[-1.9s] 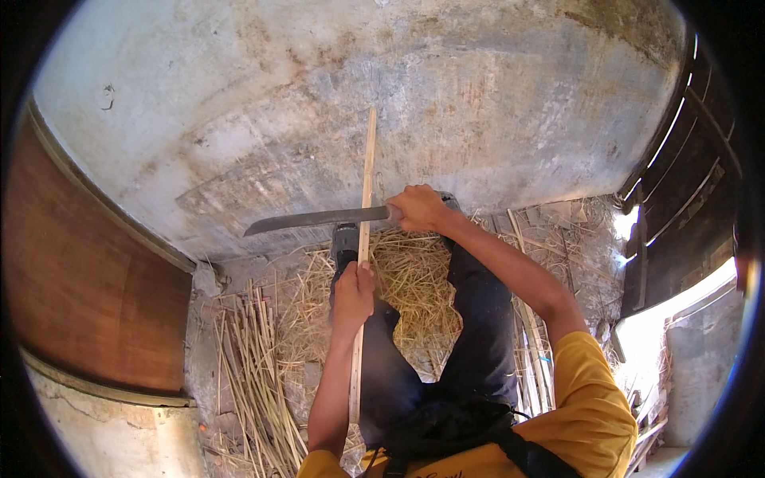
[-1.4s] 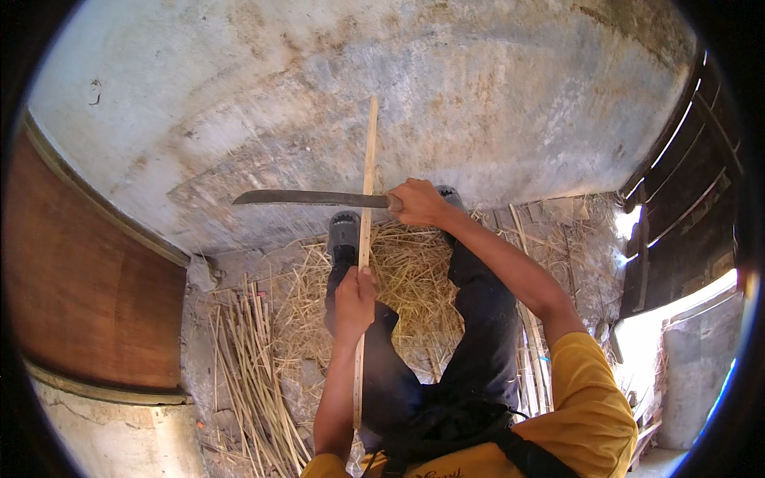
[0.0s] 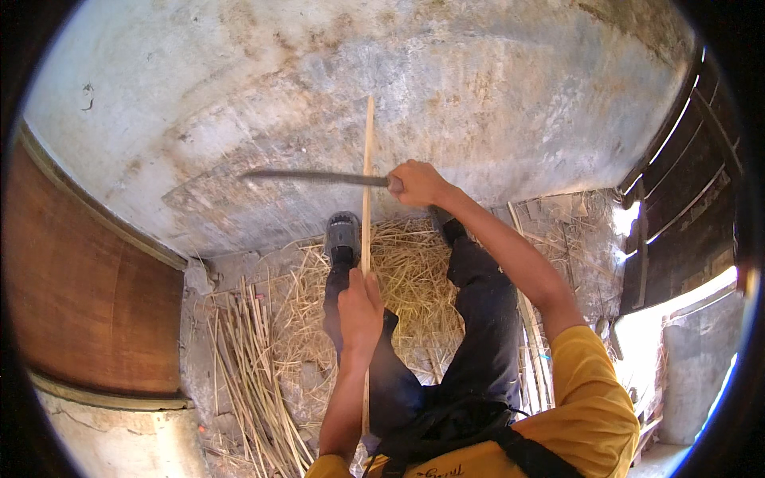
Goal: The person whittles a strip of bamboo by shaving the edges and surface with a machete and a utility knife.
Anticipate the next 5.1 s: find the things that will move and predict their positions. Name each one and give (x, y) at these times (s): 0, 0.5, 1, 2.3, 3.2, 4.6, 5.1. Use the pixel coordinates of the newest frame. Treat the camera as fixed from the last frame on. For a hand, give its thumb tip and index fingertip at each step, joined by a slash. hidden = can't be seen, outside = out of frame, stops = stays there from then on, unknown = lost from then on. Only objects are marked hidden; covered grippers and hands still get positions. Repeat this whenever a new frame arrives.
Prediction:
long pale bamboo strip: (366, 253) (370, 252) (362, 258) (360, 260) (355, 259) (477, 267) (424, 262)
machete with dark blade: (329, 178) (341, 135) (321, 195) (327, 171) (334, 132) (550, 192) (369, 286)
left hand: (372, 275)/(368, 287) (374, 271)/(369, 282) (365, 272)/(373, 288) (358, 271)/(366, 287) (351, 270)/(358, 288) (423, 369)/(412, 361) (415, 367)/(419, 369)
right hand: (398, 191)/(398, 190) (399, 174)/(394, 172) (391, 208)/(393, 201) (388, 196)/(389, 194) (383, 172)/(382, 174) (472, 298)/(469, 295) (473, 331)/(467, 316)

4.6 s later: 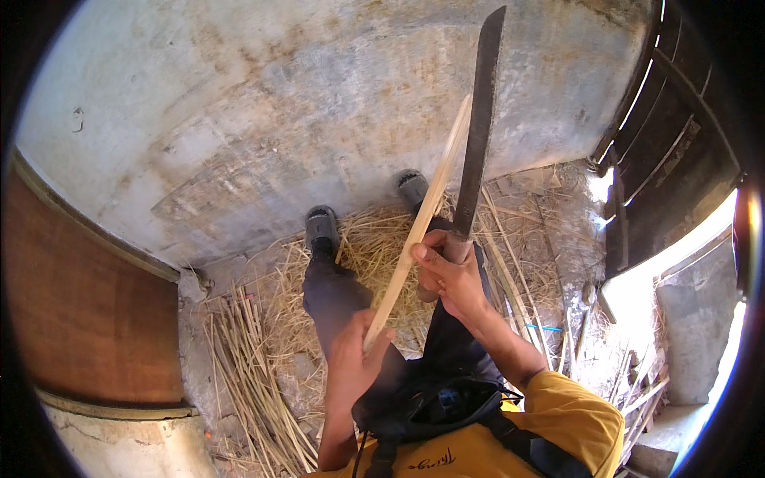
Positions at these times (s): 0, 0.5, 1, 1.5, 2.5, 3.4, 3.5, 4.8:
long pale bamboo strip: (422, 222) (377, 226) (397, 228) (394, 235) (399, 244) (393, 252) (393, 252) (368, 251)
machete with dark blade: (477, 143) (332, 251) (320, 292) (340, 216) (341, 253) (358, 216) (363, 205) (507, 295)
left hand: (386, 325)/(378, 320) (380, 324)/(387, 328) (397, 330)/(384, 337) (389, 337)/(381, 338) (375, 341)/(367, 340) (370, 350)/(360, 341) (370, 351)/(360, 342) (357, 330)/(345, 343)
right hand: (417, 248)/(417, 247) (435, 288)/(426, 274) (429, 297)/(412, 279) (434, 270)/(423, 254) (437, 259)/(426, 249) (441, 250)/(431, 235) (442, 245)/(433, 229) (506, 331)/(511, 332)

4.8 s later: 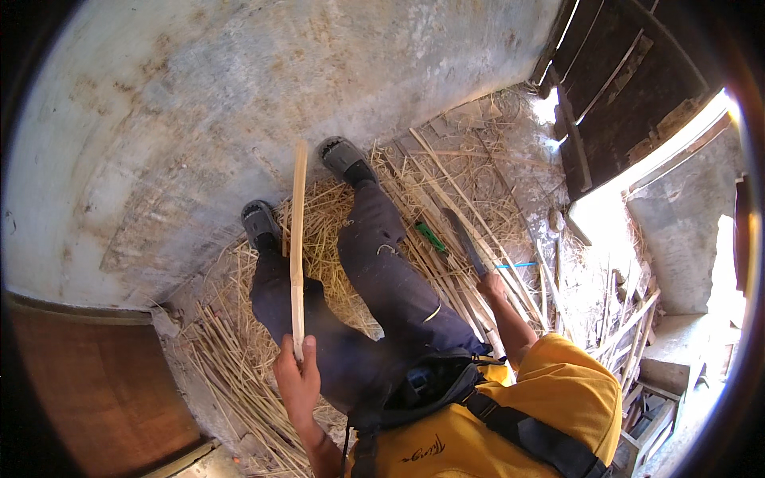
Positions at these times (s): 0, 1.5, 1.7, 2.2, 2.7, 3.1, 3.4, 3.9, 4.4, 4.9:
long pale bamboo strip: (296, 249) (335, 202) (328, 202) (321, 209) (350, 201) (364, 199) (375, 199) (398, 195) (361, 207) (351, 151)
green utility knife: (430, 235) (441, 218) (449, 210) (479, 176) (372, 227) (332, 252) (332, 235) (404, 157) (387, 111) (447, 230)
left hand: (309, 337)/(304, 352) (330, 318)/(326, 317) (331, 315)/(325, 309) (318, 313)/(324, 298) (332, 312)/(332, 291) (343, 319)/(339, 300) (344, 345)/(342, 329) (330, 371)/(336, 368) (333, 385)/(341, 385) (338, 367)/(344, 369)
right hand: (477, 278)/(484, 277) (439, 219)/(444, 214) (459, 205)/(463, 204) (495, 190)/(494, 186) (391, 230)/(374, 208) (350, 239)/(343, 227) (367, 206)/(359, 193) (424, 127)/(411, 122) (396, 99)/(387, 102) (448, 239)/(452, 242)

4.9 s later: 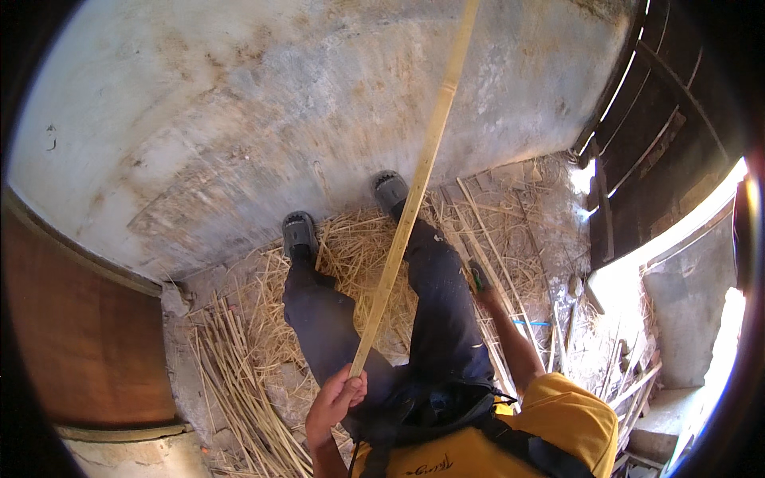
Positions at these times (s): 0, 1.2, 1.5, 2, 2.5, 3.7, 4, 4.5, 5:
long pale bamboo strip: (420, 185) (379, 204) (370, 213) (373, 229) (373, 236) (376, 229) stops
machete with dark blade: hidden (491, 301) (491, 297) (521, 245) (320, 362) (325, 265) (336, 229) (323, 240) (325, 246)
green utility knife: (478, 278) (487, 317) stops
left hand: (360, 379)/(364, 382) (347, 370)/(357, 378) (350, 363)/(357, 372) (380, 363)/(362, 378) (376, 367)/(360, 366) (373, 351)/(361, 366) (367, 350)/(362, 366) stops
right hand: (475, 288)/(478, 292) (491, 335)/(503, 329) (503, 322)/(510, 326) (515, 265)/(516, 265) (410, 376)/(415, 347) (398, 313)/(414, 291) (398, 287)/(415, 268) (393, 286)/(407, 267) (396, 273)/(410, 256)

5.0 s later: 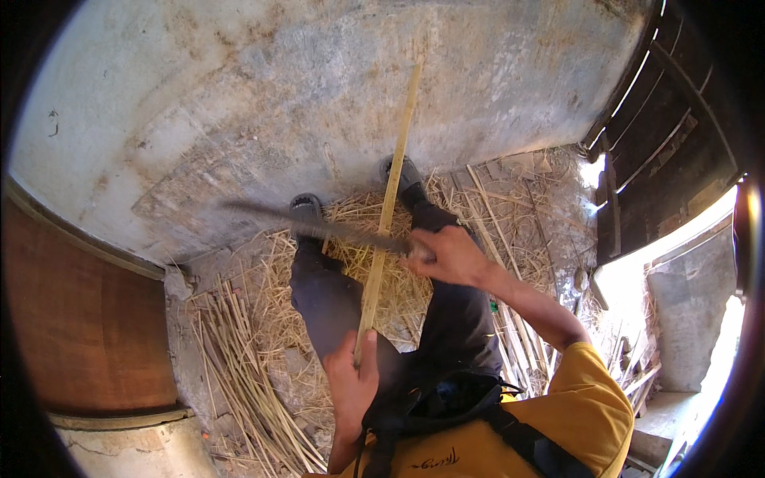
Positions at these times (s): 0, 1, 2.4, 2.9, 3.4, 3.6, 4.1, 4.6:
machete with dark blade: (332, 229) (327, 243) (371, 133) (381, 106) (383, 108) (338, 205) (337, 194) (367, 137)
left hand: (371, 334)/(366, 351) (360, 326)/(367, 348) (367, 324)/(363, 341) (364, 321)/(361, 339) (366, 321)/(361, 337) (365, 322)/(359, 341) (362, 321)/(357, 340) (360, 318)/(357, 336)
right hand: (406, 259)/(420, 242) (401, 261)/(413, 242) (424, 181)/(428, 173) (423, 160)/(425, 154) (427, 160)/(430, 155) (416, 207)/(414, 196) (415, 202)/(413, 192) (415, 179)/(418, 172)

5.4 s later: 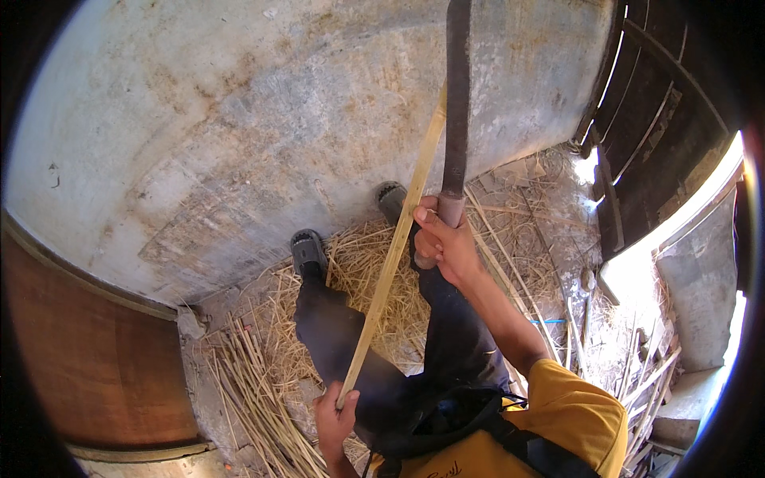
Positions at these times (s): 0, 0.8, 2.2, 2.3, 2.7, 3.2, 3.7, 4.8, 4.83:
long pale bamboo strip: (400, 239) (400, 228) (404, 214) (405, 214) (407, 213) (402, 215) (374, 218) (332, 251) (330, 249)
machete with dark blade: (455, 131) (456, 130) (465, 128) (461, 127) (450, 123) (418, 116) (302, 256) (293, 221) (293, 208)
left hand: (357, 389)/(348, 394) (370, 358)/(373, 343) (367, 357)/(361, 340) (367, 357)/(361, 341) (365, 358)/(357, 340) (366, 358)/(362, 341) (368, 351)/(373, 336) (346, 298)/(354, 295) (346, 298)/(354, 294)
right hand: (418, 207)/(417, 206) (404, 244)/(406, 238) (404, 249)/(405, 244) (402, 249)/(405, 245) (405, 248)/(406, 248) (406, 245)/(407, 249) (402, 290)/(419, 265) (352, 235)/(374, 225) (350, 228)/(372, 219)

